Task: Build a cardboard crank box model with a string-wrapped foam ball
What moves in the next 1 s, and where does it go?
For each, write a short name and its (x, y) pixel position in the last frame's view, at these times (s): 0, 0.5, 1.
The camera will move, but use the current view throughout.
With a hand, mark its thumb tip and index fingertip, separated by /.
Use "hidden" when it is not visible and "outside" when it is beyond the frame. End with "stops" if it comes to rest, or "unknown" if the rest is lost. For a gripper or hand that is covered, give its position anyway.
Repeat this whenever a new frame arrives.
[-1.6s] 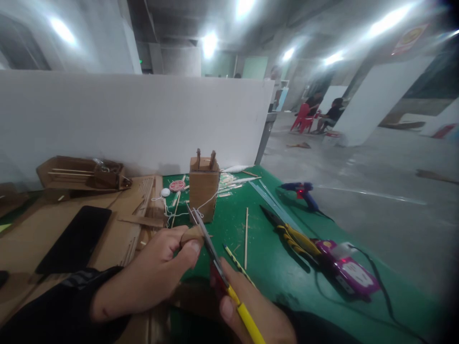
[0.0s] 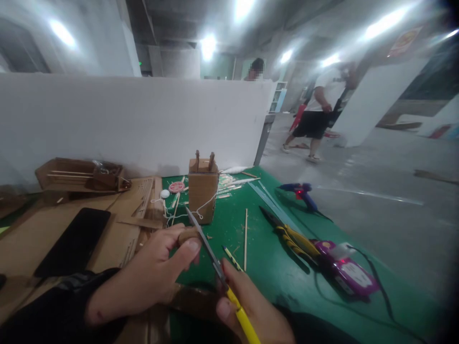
right hand: (221, 306)/(211, 283) (215, 302)/(205, 269) (219, 302)/(211, 261)

